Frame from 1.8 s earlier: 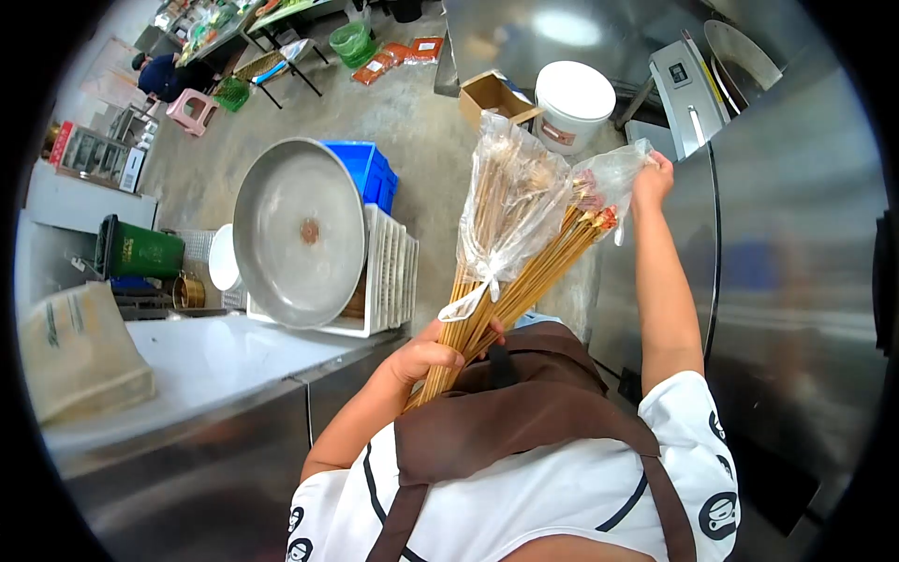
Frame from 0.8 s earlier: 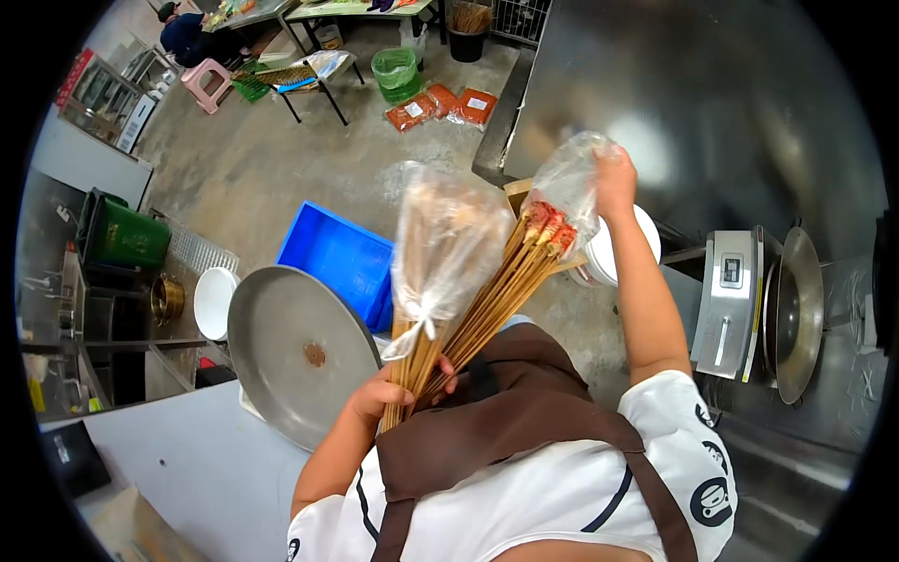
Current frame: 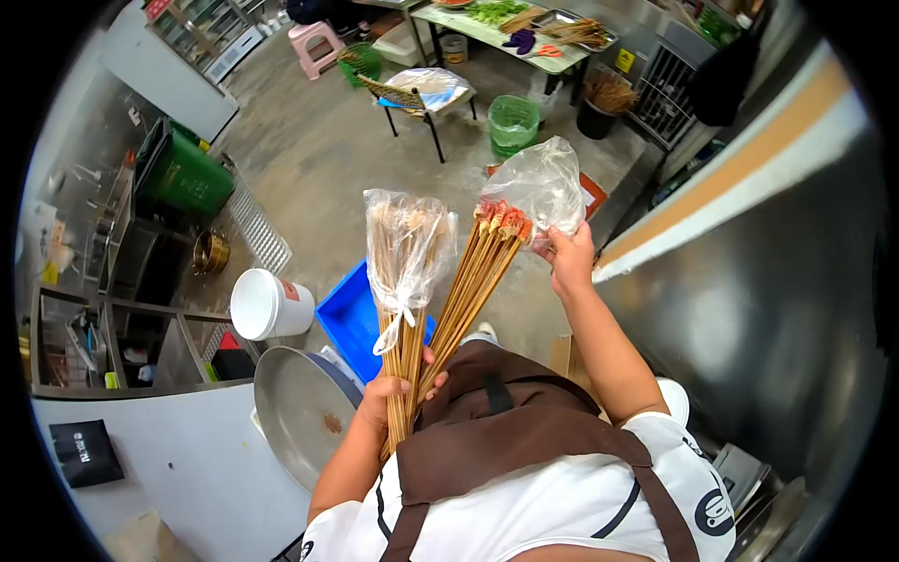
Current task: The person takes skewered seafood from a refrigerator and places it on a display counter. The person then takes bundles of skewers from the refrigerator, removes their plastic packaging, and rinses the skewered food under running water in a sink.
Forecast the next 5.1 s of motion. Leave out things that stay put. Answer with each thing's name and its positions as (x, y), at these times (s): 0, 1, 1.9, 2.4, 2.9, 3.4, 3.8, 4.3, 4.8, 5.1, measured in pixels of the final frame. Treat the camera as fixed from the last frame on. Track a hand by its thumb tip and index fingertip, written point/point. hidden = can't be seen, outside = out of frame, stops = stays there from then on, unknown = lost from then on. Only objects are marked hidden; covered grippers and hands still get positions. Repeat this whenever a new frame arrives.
bundle of red meat skewers: (464, 302) (327, 89) (220, 110) (173, 136) (143, 160) (133, 164) (130, 158) (132, 167) (129, 165) (129, 173)
bundle of pale meat skewers: (402, 320) (300, 111) (207, 126) (166, 147) (140, 167) (133, 168) (132, 163) (131, 170) stops
clear plastic bag: (538, 187) (366, 90) (236, 96) (210, 105) (150, 137) (164, 156) stops
clear plastic bag with white handles: (407, 253) (347, 117) (236, 143) (174, 181) (141, 208) stops
left hand: (402, 388)/(429, 358) (290, 140)/(309, 127) (204, 132)/(214, 128) (176, 139)/(177, 140) (149, 155)/(149, 160) (138, 159)/(138, 163) (139, 153)/(138, 157) (138, 158)/(139, 161) (139, 156)/(140, 159) (140, 161)/(139, 166)
right hand: (551, 226)/(561, 213) (354, 60)/(349, 61) (226, 72)/(226, 71) (194, 88)/(193, 88) (142, 127)/(140, 125) (133, 151)/(137, 150) (128, 156)/(129, 154) (133, 146)/(136, 143) (129, 156)/(121, 158) (125, 157)/(120, 161)

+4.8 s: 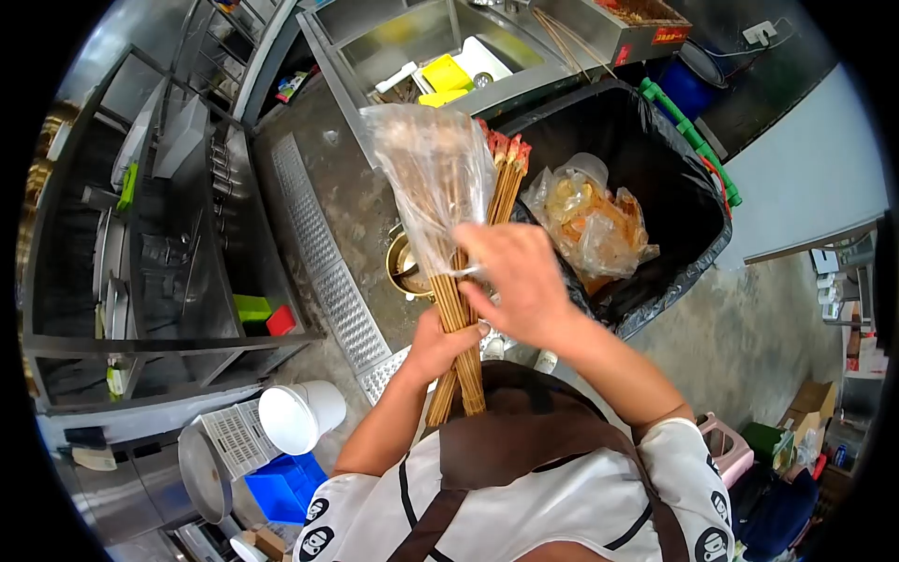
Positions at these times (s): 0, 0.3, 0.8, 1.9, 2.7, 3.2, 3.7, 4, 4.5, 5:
bundle of red meat skewers: (499, 204) (461, 212) hidden (384, 282) (328, 381) (231, 339) (205, 214) (218, 166) (225, 102) (264, 41)
bundle of pale meat skewers: (444, 267) (426, 249) (405, 261) (437, 324) (311, 415) (221, 370) (183, 241) (192, 187) (203, 115) (248, 48)
clear plastic bag with white handles: (435, 180) (412, 195) (430, 204) (508, 232) (610, 198) (588, 168) (588, 168) (588, 168) hidden hidden
left hand: (475, 330)/(476, 315) (460, 322)/(452, 304) (433, 338)/(419, 309) (399, 360)/(389, 349) (345, 432)/(342, 410) (248, 382)/(247, 374) (200, 268)/(203, 253) (205, 219)/(209, 204) (207, 142)/(215, 127) (246, 64)/(251, 60)
right hand: (479, 279)/(472, 227) (431, 311)/(408, 273) (464, 310)/(446, 271) (521, 114)/(520, 88) (591, 139)/(609, 116) (300, 321)/(300, 297) (202, 234)/(210, 226) (203, 194)/(210, 182) (212, 118)/(225, 110) outside

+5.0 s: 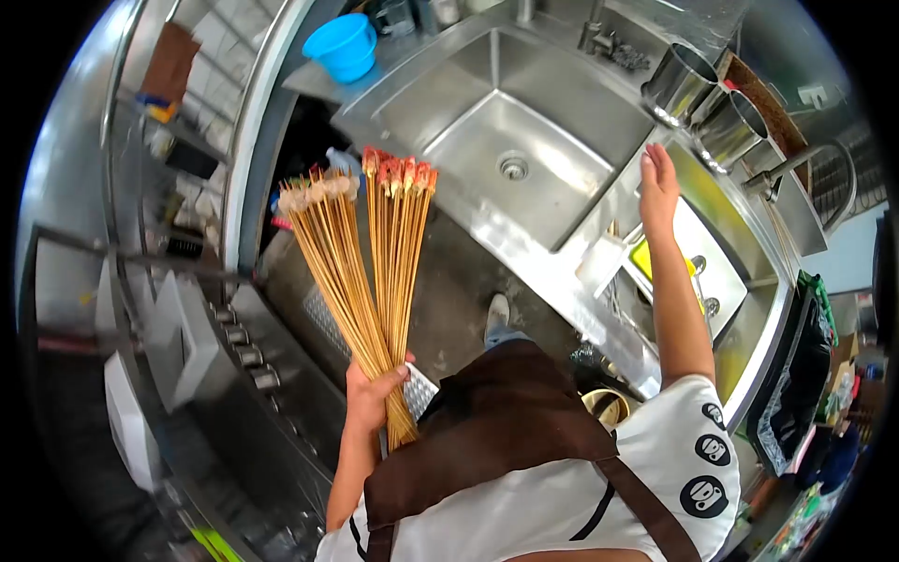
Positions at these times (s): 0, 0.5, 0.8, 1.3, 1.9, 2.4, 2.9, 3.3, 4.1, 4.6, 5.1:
bundle of red meat skewers: (395, 274) (486, 108) (494, 88) (496, 89) (510, 114) (498, 122) (488, 113) (472, 108) (482, 134) (491, 128) (465, 112)
bundle of pale meat skewers: (351, 298) (448, 103) (461, 81) (467, 82) (492, 99) (485, 108) (501, 119) (496, 121) (533, 150) (529, 142) (503, 130)
left hand: (402, 367)/(393, 342) (455, 161)/(461, 145) (457, 125)/(467, 116) (452, 126)/(465, 114) (462, 145)/(482, 131) (451, 159)/(470, 136) (469, 165)/(470, 130) (475, 141)/(451, 125) (470, 165)/(459, 150) (465, 158)/(461, 138) (470, 138)/(464, 133)
right hand: (644, 160)/(652, 145) (603, 44)/(603, 28) (639, 55)/(643, 44) (614, 56)/(618, 41) (576, 137)/(591, 131) (521, 141)/(527, 146) (484, 118)/(509, 117) (489, 118)/(491, 111) (541, 139)/(536, 133) (536, 129)/(533, 126) (496, 119)/(516, 109)

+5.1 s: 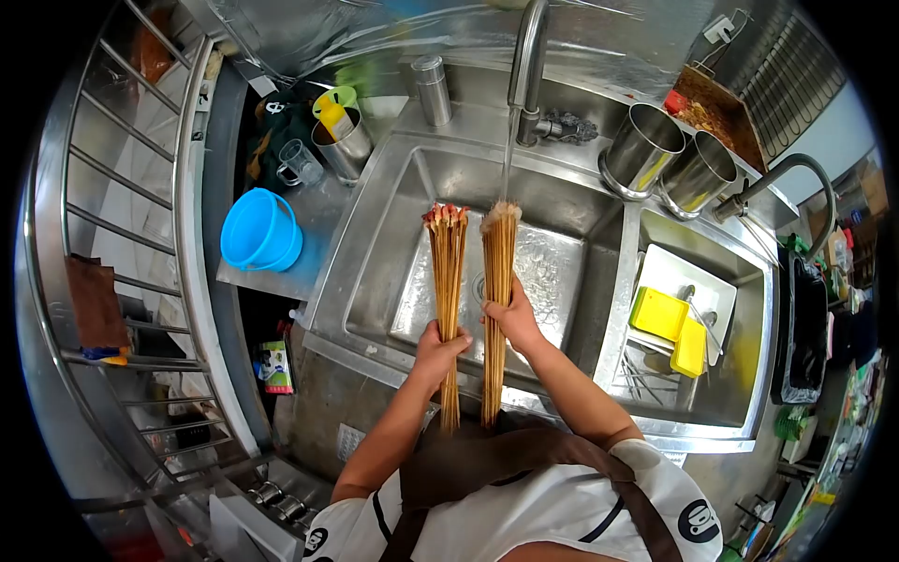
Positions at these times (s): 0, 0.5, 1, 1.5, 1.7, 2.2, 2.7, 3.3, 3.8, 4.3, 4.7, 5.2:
bundle of red meat skewers: (448, 302) (470, 311) (465, 311) (462, 302) (465, 299) (460, 291) (459, 287) (464, 278) (463, 262) (458, 246) (460, 243) (458, 258)
bundle of pale meat skewers: (496, 309) (498, 317) (493, 318) (489, 305) (490, 303) (484, 299) (486, 289) (494, 282) (492, 270) (493, 260) (494, 257) (491, 273)
left hand: (469, 338)/(456, 324) (495, 342)/(485, 327) (489, 341)/(490, 329) (486, 328)/(480, 318) (492, 329)/(480, 316) (487, 330)/(469, 311) (483, 330)/(466, 308) (494, 323)/(470, 299) (489, 312)/(462, 286) (487, 311)/(455, 280) (485, 311)/(452, 280) (479, 326)/(449, 296)
right hand: (486, 303)/(498, 273) (491, 307)/(523, 275) (491, 289)/(489, 285) (499, 275)/(492, 270) (491, 278)/(490, 270) (558, 189)/(569, 185) (565, 119)/(572, 112) (498, 239)/(499, 234) (498, 230)/(499, 225) (560, 120)/(572, 121) (563, 137)/(569, 143) (513, 228)/(506, 226)

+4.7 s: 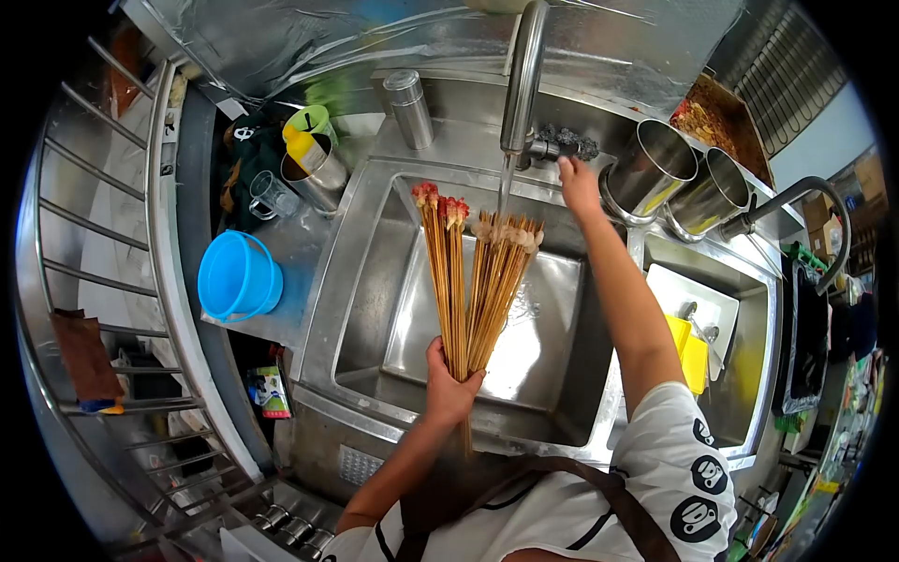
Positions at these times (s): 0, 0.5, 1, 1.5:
bundle of red meat skewers: (449, 295) (448, 312) (448, 334) (415, 347)
bundle of pale meat skewers: (487, 309) (485, 328) (490, 323) (510, 278)
left hand: (480, 369)/(443, 336) (475, 385)/(441, 354) (468, 388)/(448, 361) (439, 383)/(420, 360)
right hand: (562, 161)/(568, 166) (508, 281)/(500, 272) (501, 269)/(496, 259) (496, 281)/(508, 249)

